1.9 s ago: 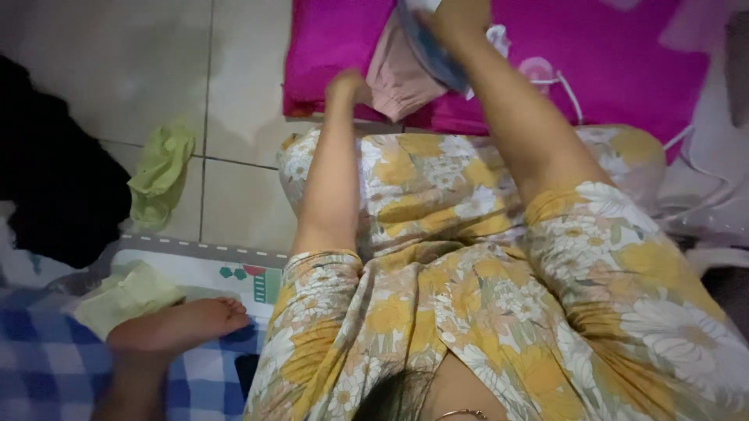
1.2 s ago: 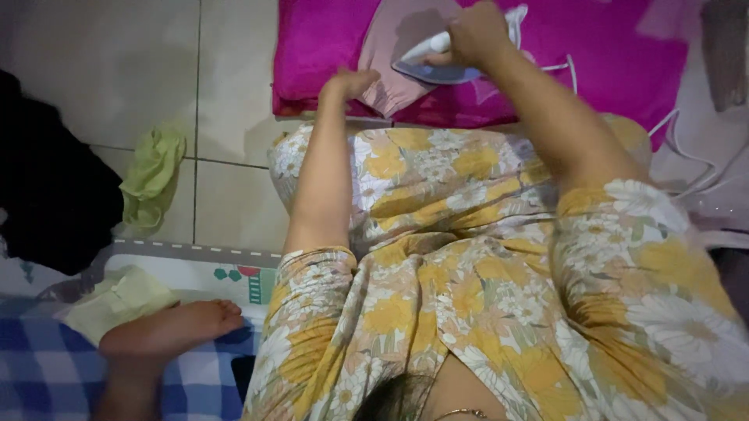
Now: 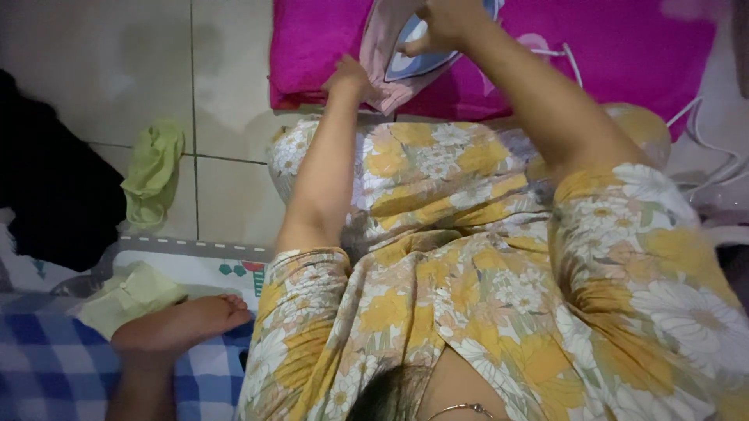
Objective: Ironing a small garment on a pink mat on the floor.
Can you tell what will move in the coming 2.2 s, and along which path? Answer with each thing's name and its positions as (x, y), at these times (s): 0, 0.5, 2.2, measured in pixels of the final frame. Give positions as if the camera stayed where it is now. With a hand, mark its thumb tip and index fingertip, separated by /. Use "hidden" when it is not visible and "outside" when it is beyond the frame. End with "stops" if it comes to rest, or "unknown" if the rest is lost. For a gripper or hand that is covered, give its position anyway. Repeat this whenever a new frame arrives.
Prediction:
small pale pink garment: (384, 49) (386, 39) (401, 48)
left hand: (389, 100)/(339, 56) (375, 93)/(341, 59) (387, 102)/(340, 59)
right hand: (405, 54)/(413, 21) (406, 51)/(432, 15) unknown

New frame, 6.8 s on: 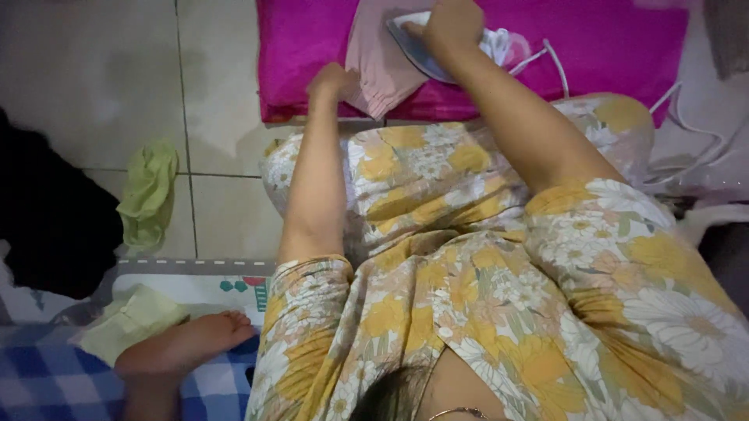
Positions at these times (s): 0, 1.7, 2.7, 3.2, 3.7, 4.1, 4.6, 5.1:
blue and white iron: (445, 44) (541, 13) (563, 16) (529, 16) (514, 11) (496, 34) (434, 44) (427, 42)
small pale pink garment: (386, 56) (406, 43) outside (405, 31) (401, 28) (399, 32) (384, 21) (376, 21)
left hand: (356, 68)/(339, 77) (371, 90)/(346, 81) (342, 46)/(345, 11) (352, 64)/(335, 54) (358, 52)/(342, 51) (351, 50)/(342, 50) (341, 53)/(336, 49) (341, 57)/(334, 51)
right hand: (401, 27)/(438, 15) outside (473, 15)/(465, 4) outside (474, 14)/outside (461, 44)/(495, 19) (403, 57)/(424, 22) (392, 58)/(413, 23)

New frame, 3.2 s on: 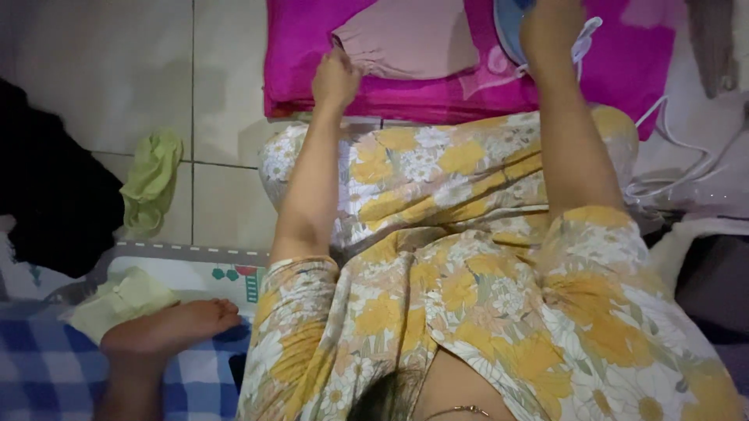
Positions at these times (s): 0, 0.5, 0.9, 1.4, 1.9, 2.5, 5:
blue and white iron: (529, 29) (514, 24) (497, 45) (437, 49) (430, 48) (466, 29) hidden
small pale pink garment: (412, 40) (408, 38) (407, 42) (394, 31) (386, 31) (385, 37) (387, 56)
left hand: (360, 68)/(345, 57) (367, 58)/(351, 56) (360, 57)/(352, 56) (351, 59)/(347, 55) (351, 63)/(344, 57) (342, 60)/(338, 54) (341, 45)/(333, 50)
right hand: (533, 12)/outside (477, 26)/(513, 2) (464, 54)/(498, 33) (408, 63)/(430, 31) (397, 63)/(420, 32) (436, 36)/(464, 9) unknown

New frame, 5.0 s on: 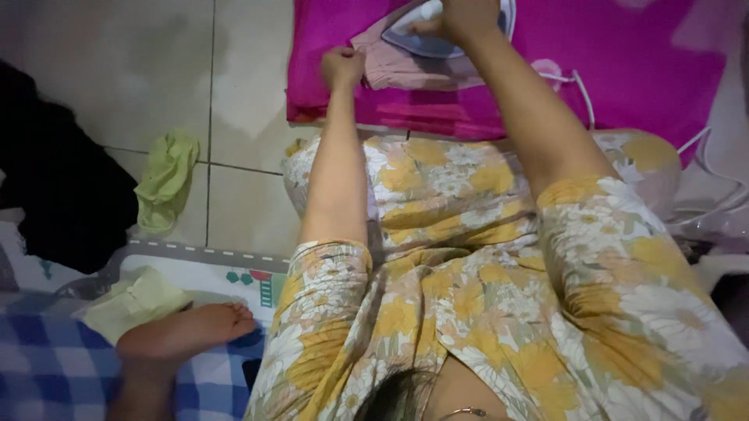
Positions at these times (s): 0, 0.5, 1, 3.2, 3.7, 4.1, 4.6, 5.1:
blue and white iron: hidden hidden (448, 41) hidden (472, 54) (483, 61) (497, 69) (530, 66)
small pale pink garment: (410, 61) (408, 60) (403, 59) (431, 45) (406, 44) (400, 48) (413, 50) (417, 52)
left hand: (362, 47)/(353, 51) (363, 47)/(356, 53) (366, 47)/(357, 53) (381, 58)/(343, 55) (386, 77)/(349, 63) (382, 75)/(350, 64) stops

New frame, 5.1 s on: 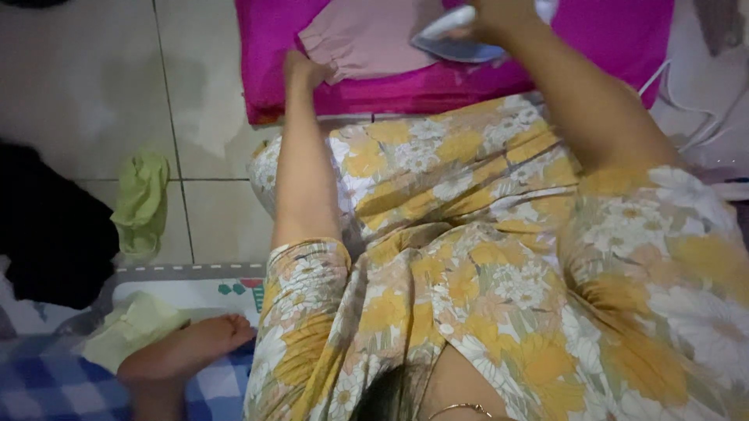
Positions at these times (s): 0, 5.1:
blue and white iron: (477, 32) (449, 63)
left hand: (336, 68)/(306, 61) (346, 52)/(322, 36)

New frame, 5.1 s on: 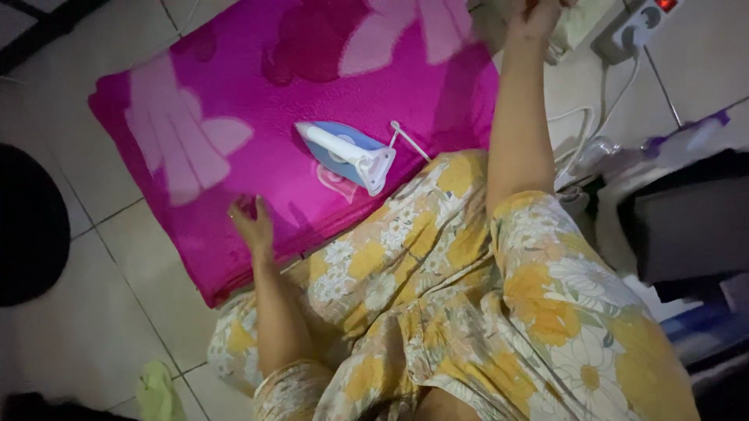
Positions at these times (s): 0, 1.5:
blue and white iron: (346, 154) (338, 85)
left hand: (256, 196)/(230, 197) (286, 186)/(268, 175)

